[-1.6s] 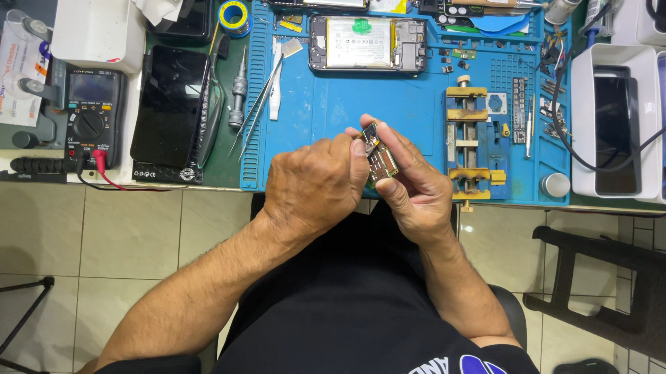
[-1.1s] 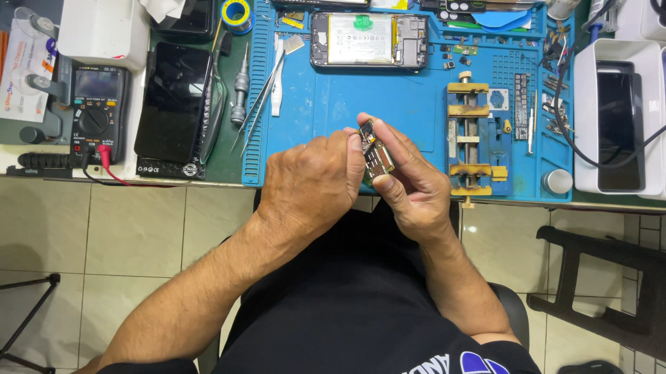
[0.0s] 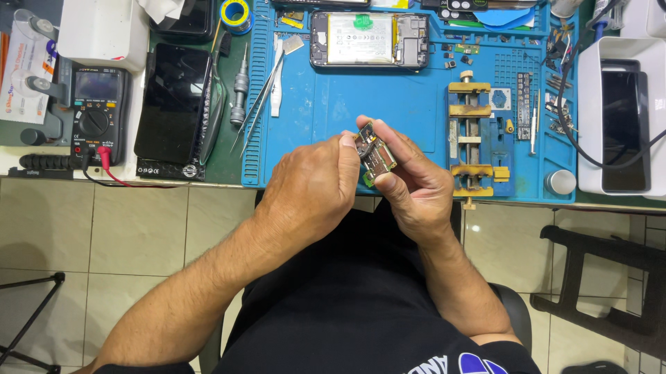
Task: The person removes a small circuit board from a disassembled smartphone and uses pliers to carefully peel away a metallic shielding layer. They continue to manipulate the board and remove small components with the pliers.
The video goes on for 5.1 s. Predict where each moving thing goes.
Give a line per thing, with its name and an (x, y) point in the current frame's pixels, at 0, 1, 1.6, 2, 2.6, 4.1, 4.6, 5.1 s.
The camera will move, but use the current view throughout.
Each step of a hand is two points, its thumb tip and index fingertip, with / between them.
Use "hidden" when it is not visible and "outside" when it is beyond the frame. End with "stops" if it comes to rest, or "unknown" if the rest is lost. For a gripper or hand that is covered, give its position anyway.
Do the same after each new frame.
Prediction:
left hand: (349, 139)/(343, 171) (350, 139)/(329, 181) (354, 140)/(348, 158) (358, 145)/(345, 158) (358, 144)/(336, 168) (348, 143)/(336, 183) (345, 144)/(335, 176) (341, 146)/(331, 169)
right hand: (373, 180)/(377, 123) (364, 182)/(368, 127) (371, 178)/(374, 121) (374, 182)/(374, 123) (370, 183)/(371, 127) (359, 187)/(368, 130) (384, 164)/(370, 120) (389, 158)/(368, 120)

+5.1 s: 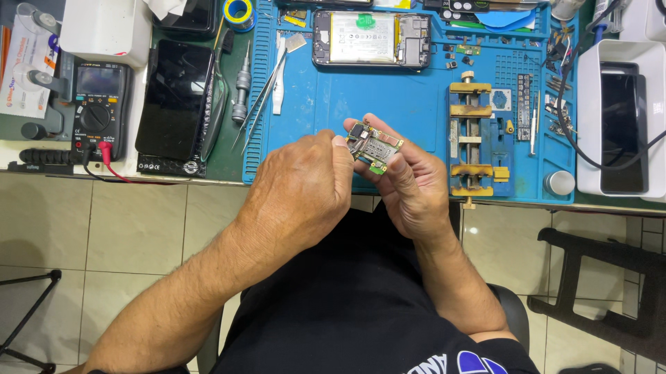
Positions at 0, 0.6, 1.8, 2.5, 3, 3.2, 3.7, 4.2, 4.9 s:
left hand: (344, 143)/(333, 166) (351, 146)/(337, 153) (351, 143)/(337, 154) (355, 148)/(334, 168) (349, 151)/(338, 168) (349, 151)/(340, 150) (347, 152)/(338, 159) stops
right hand: (392, 156)/(371, 118) (375, 172)/(374, 116) (368, 177)/(371, 118) (366, 188)/(375, 126) (377, 186)/(377, 124) (371, 182)/(374, 123) (371, 187)/(377, 123) (373, 189)/(375, 125) (369, 183)/(379, 125)

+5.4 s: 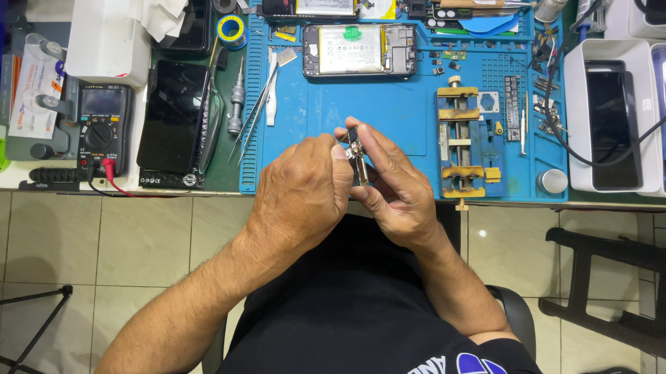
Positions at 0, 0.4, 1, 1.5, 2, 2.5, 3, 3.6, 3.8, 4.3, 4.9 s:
small green circuit board: (358, 158) (376, 146) (395, 124) (382, 136) (372, 142) (363, 154) (363, 155) (354, 149) (352, 144) (353, 124) outside
black-handled cutting pliers: (351, 154) (365, 141) (333, 94) (313, 115) (281, 117) stops
left hand: (339, 152)/(329, 165) (356, 137)/(345, 148) (324, 92)/(306, 106) (319, 117)/(300, 115) (329, 122)/(335, 134) (349, 142)/(348, 153) (349, 144)/(348, 155) (327, 141)/(331, 151) (328, 139)/(331, 151) (328, 130)/(335, 147) outside
right hand: (354, 191)/(361, 133) (372, 180)/(390, 113) (415, 133)/(390, 100) (407, 128)/(377, 107) (380, 135)/(370, 111) (372, 142)/(355, 125) (371, 143)/(353, 129) (360, 134)/(360, 106) (358, 130)/(361, 106) (371, 99)/(348, 92) outside

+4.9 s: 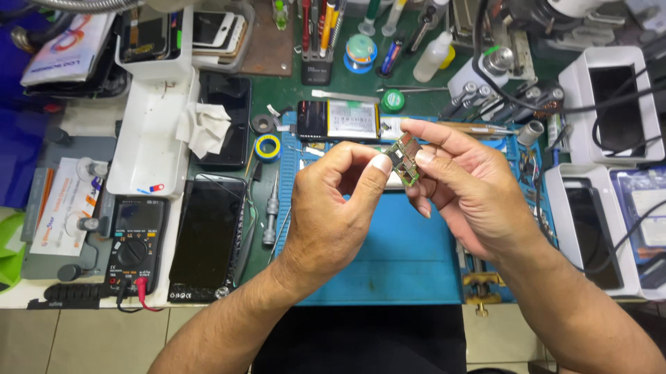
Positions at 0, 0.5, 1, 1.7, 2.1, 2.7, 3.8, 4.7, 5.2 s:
small green circuit board: (404, 159) (381, 122) (376, 122) (387, 118) (399, 139) (405, 153) (409, 182) (391, 245) (391, 241)
black-handled cutting pliers: (328, 250) (328, 250) (328, 250) (328, 250) (328, 250) (328, 250) (328, 250) (316, 221) (325, 247)
left hand: (385, 159)/(385, 172) (362, 125)/(366, 133) (354, 120)/(359, 127) (352, 126)/(358, 132) (364, 132)/(370, 127) (373, 145)/(384, 143) (384, 155)/(393, 160) (308, 228)/(320, 206) (342, 238)/(333, 240)
right hand: (419, 157)/(400, 127) (395, 122)/(382, 92) (387, 127)/(378, 94) (394, 122)/(401, 84) (399, 145)/(398, 123) (408, 154)/(410, 142) (416, 185)/(413, 168) (397, 250)/(386, 226) (398, 248)/(386, 226)

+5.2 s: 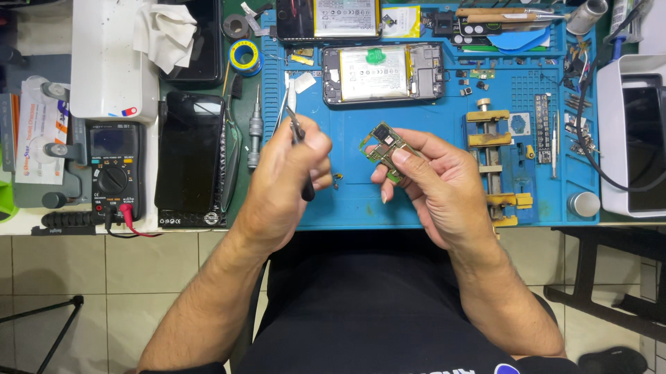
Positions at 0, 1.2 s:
black-handled cutting pliers: (301, 151) (315, 180)
left hand: (322, 140)/(314, 146) (307, 168)/(354, 173)

